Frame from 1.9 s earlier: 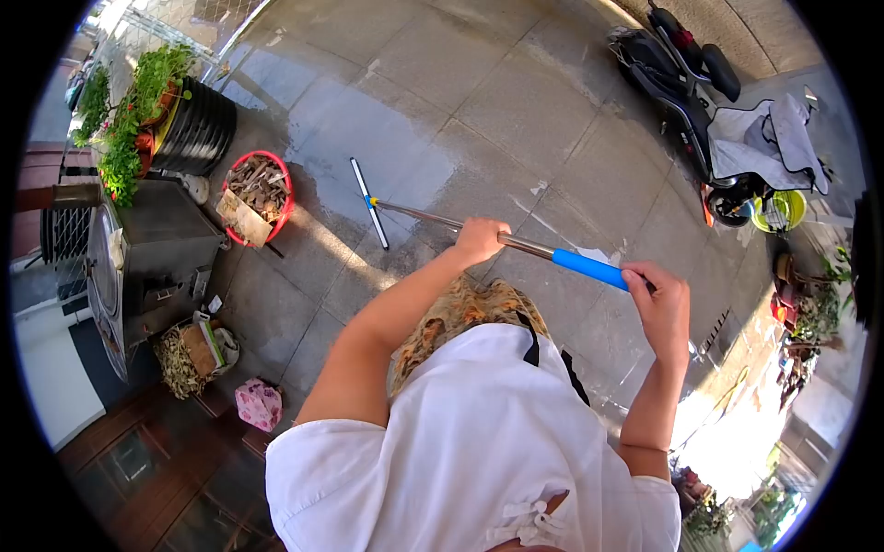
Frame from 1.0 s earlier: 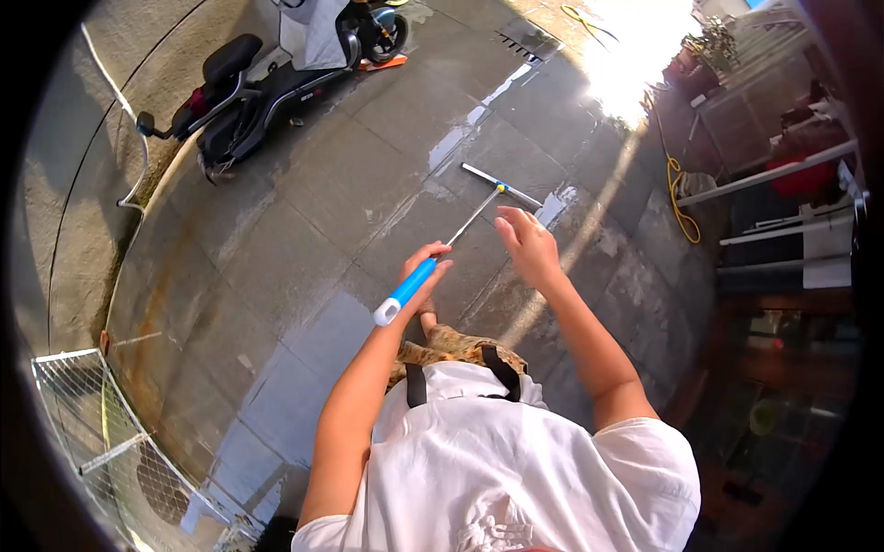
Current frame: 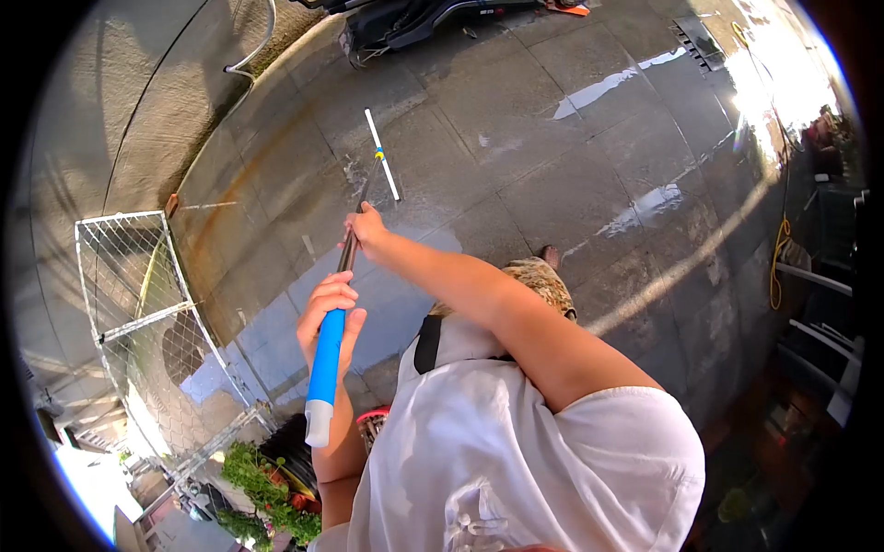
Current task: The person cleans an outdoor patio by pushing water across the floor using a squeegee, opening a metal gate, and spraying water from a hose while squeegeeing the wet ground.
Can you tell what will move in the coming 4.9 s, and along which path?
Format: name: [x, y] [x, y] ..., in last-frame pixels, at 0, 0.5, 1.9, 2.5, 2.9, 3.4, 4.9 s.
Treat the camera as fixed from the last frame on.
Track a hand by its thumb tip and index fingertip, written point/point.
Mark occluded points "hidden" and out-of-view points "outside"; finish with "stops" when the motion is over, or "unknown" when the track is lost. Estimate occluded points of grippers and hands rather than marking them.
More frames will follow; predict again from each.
floor squeegee with blue grip: [354, 237] [383, 192] [206, 234] [149, 303] [176, 261] [139, 305] [169, 407]
left hand: [367, 312]/[351, 304] [300, 260]/[296, 252] [154, 278]/[152, 273] [128, 334]/[126, 333] [151, 306]/[151, 304] [116, 334]/[116, 335] [140, 418]/[141, 420]
right hand: [345, 223]/[366, 202] [413, 173]/[423, 165] [238, 230]/[263, 212] [167, 299]/[172, 294] [201, 240]/[206, 233] [157, 299]/[162, 293] [192, 409]/[201, 400]

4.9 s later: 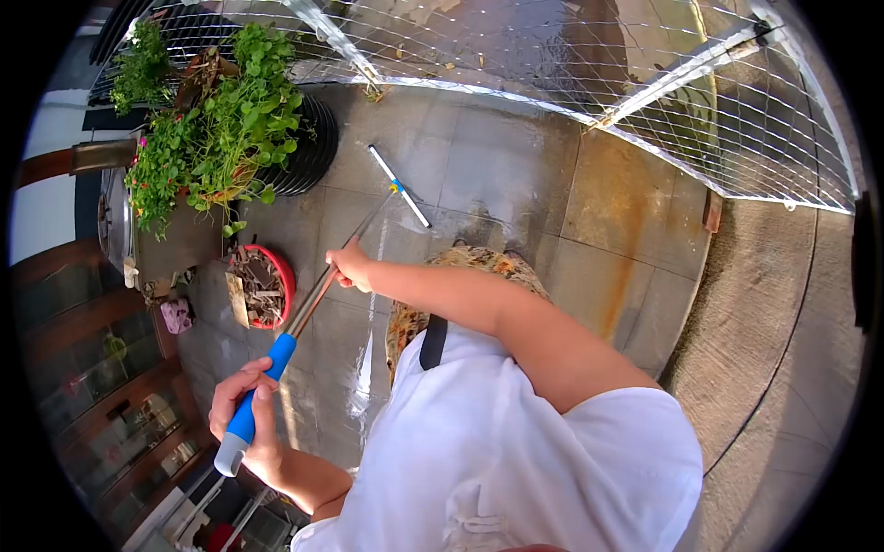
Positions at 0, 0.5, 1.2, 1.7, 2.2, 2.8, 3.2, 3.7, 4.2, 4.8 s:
floor squeegee with blue grip: [334, 270] [445, 280] [340, 431] [317, 460] [360, 354] [291, 272] [332, 273] [435, 231] [497, 236] [433, 181]
left hand: [261, 387]/[253, 375] [397, 392]/[386, 381] [356, 498]/[347, 497] [341, 428]/[320, 429] [407, 318]/[400, 315] [329, 261]/[324, 252] [390, 274]/[387, 269] [511, 231]/[508, 227] [555, 245]/[556, 241] [467, 185]/[470, 179]
right hand: [329, 258]/[355, 242] [452, 245]/[477, 225] [337, 398]/[347, 397] [328, 485]/[326, 472] [427, 361]/[402, 347] [349, 293]/[336, 281] [411, 305]/[402, 288] [568, 342]/[552, 315] [636, 324]/[632, 302] [533, 243]/[530, 226]

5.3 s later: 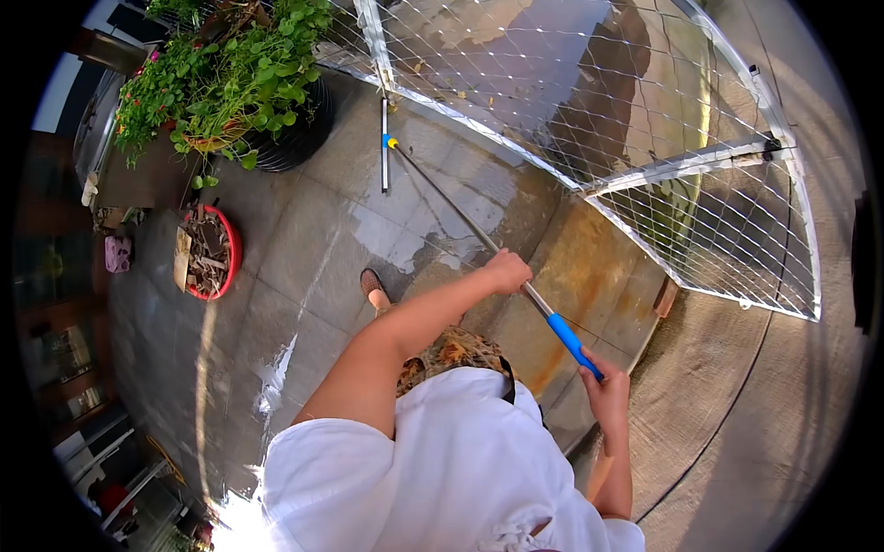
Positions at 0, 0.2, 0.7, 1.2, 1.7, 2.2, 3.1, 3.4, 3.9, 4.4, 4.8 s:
floor squeegee with blue grip: [490, 246] [510, 270] [488, 226] [511, 280] [509, 291] [637, 462] [666, 444] [683, 456] [710, 468] [704, 483] [675, 511]
white metal mesh gate: [718, 228] [718, 228] [718, 228] [718, 228] [718, 228] [718, 228] [755, 245] [766, 254] [758, 281] [747, 292] [724, 318]
left hand: [517, 289]/[518, 285] [534, 317]/[534, 312] [492, 257]/[497, 253] [510, 319]/[515, 315] [499, 308]/[507, 302] [645, 424]/[663, 418] [780, 91]/[775, 86] [784, 96]/[785, 77] [812, 255]/[815, 232] [807, 272]/[810, 250] [797, 285]/[802, 266]
right hand: [584, 368]/[588, 352] [600, 396]/[604, 380] [543, 346]/[548, 332] [554, 417]/[562, 404] [557, 410]/[566, 393] outside/[628, 547] [660, 502]/[663, 496] [682, 479]/[684, 475] [705, 485]/[712, 479] [699, 502]/[707, 496] [668, 533]/[676, 527]

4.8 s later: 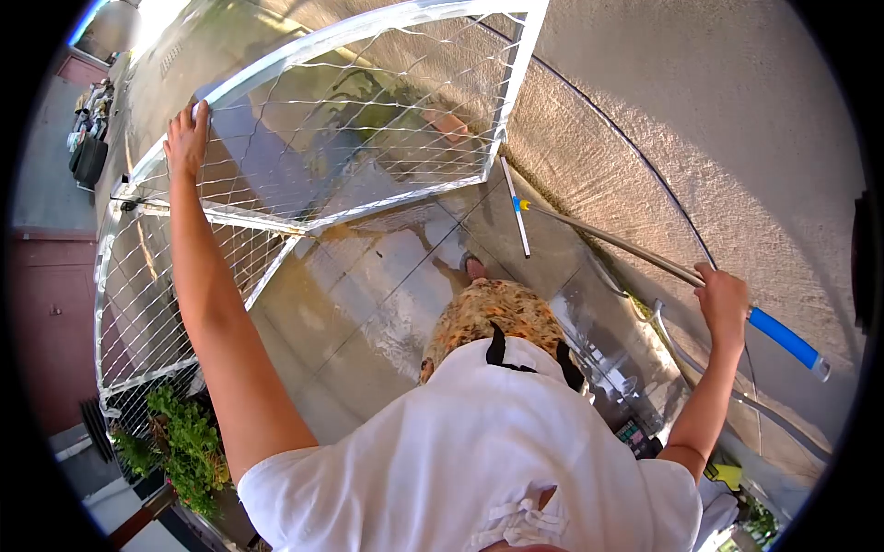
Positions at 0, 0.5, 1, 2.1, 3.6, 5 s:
floor squeegee with blue grip: [660, 262] [681, 276] [621, 271] [403, 160] [204, 164] [194, 144]
white metal mesh gate: [352, 131] [400, 239] [362, 353] [239, 337] [191, 303] [191, 303]
left hand: [205, 110]/[195, 102] [296, 207]/[279, 168] [317, 394]/[278, 372] [192, 411]/[167, 421] [258, 210]/[261, 218] [208, 119]/[212, 123]
right hand: [702, 291]/[703, 268] [714, 296]/[715, 277] [662, 286]/[658, 275] [457, 164]/[449, 161] [208, 155]/[207, 161] [207, 119]/[205, 122]

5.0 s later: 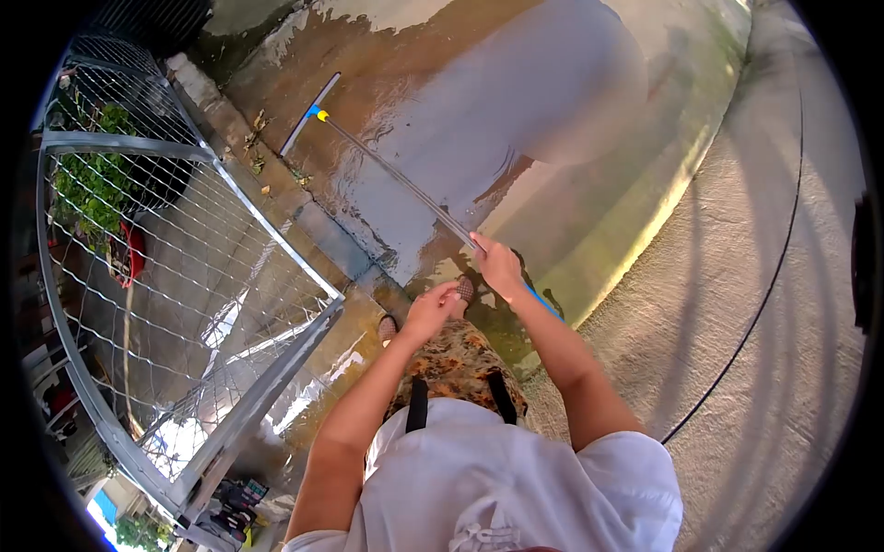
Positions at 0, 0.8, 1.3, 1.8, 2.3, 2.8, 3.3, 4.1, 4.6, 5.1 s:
floor squeegee with blue grip: [431, 204] [628, 104] [583, 74] [523, 120] [431, 213] [367, 205] [312, 188] [385, 270] [282, 174] [346, 208]
left hand: [457, 296]/[454, 284] [414, 336]/[409, 329] [421, 335]/[418, 327] [398, 334]/[393, 325] [425, 328]/[424, 319] [372, 355]/[370, 348] [370, 374]/[367, 367] [348, 377]/[348, 370] [352, 388]/[350, 381] [345, 383]/[346, 377]
right hand: [478, 250]/[475, 235] [623, 100]/[623, 101] [583, 80]/[580, 77] [561, 136]/[555, 123] [520, 267]/[515, 255] [445, 242]/[438, 228] [343, 205]/[339, 196] [470, 332]/[463, 319] [311, 191]/[309, 180] [456, 228]/[437, 210]

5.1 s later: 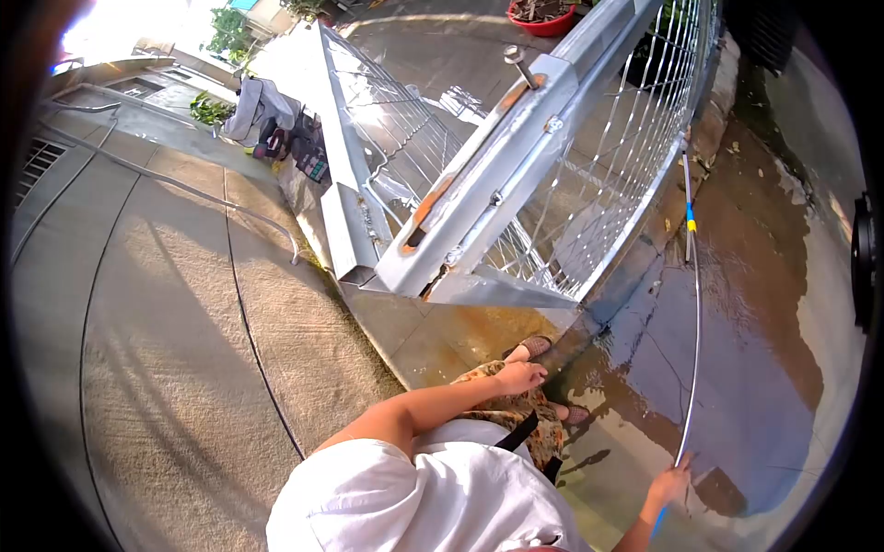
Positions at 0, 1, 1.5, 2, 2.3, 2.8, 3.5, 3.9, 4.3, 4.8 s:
floor squeegee with blue grip: [696, 359] [712, 357] [706, 407] [712, 411] [716, 350] [783, 235] [784, 231] [782, 303] [733, 405] [695, 490]
left hand: [541, 378]/[542, 373] [577, 408]/[582, 399] [579, 409]/[582, 403] [638, 429]/[638, 427] [692, 407]/[688, 388] [773, 274]/[768, 274] [775, 260]/[769, 246] [777, 322]/[769, 321] [723, 421]/[722, 400] [682, 507]/[696, 497]
right hand: [673, 465]/[690, 450] [687, 408]/[697, 398] [647, 482]/[663, 470] [660, 479]/[675, 465] [675, 453]/[691, 437] [776, 306]/[781, 294] [780, 282]/[785, 273] [763, 424]/[772, 406] [709, 513]/[721, 495] outside

